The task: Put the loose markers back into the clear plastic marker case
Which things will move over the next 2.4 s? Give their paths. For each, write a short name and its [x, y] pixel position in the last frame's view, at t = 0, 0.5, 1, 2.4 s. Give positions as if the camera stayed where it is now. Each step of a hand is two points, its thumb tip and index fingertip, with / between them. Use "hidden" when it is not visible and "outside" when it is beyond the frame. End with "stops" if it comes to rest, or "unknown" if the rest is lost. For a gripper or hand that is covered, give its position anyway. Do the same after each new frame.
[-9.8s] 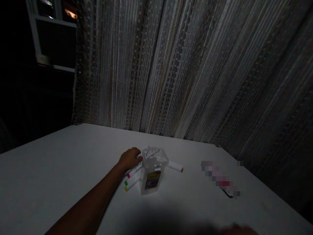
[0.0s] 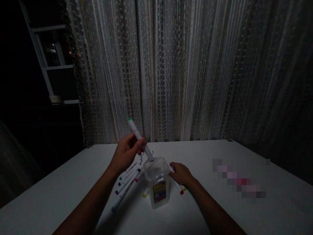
white marker with green cap: [140, 139] [162, 156] [164, 165] [163, 169]
left hand: [145, 138]/[143, 139] [162, 156]/[162, 153] [162, 159]/[163, 157] [150, 162]/[150, 164]

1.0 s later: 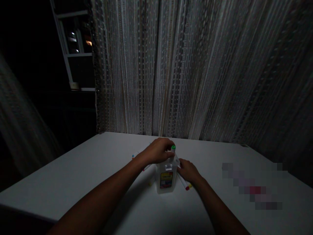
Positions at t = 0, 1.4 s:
left hand: [173, 154]/[174, 152] [159, 154]/[159, 156]

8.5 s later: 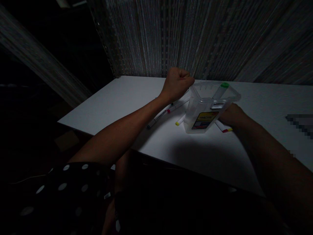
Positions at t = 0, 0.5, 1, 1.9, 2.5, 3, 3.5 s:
left hand: [193, 70]/[184, 81] [203, 75]/[202, 82] [192, 75]/[194, 91] [194, 79]/[194, 94] [186, 93]/[181, 96] [181, 87]/[175, 93] [190, 91]/[186, 91]

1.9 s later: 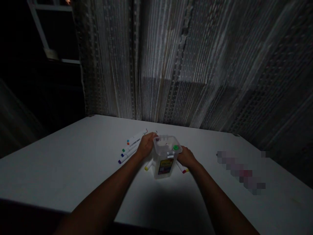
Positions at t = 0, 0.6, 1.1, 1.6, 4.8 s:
left hand: [154, 133]/[156, 142] [151, 139]/[146, 142] [147, 136]/[141, 141] [153, 139]/[150, 139] [157, 137]/[156, 134]

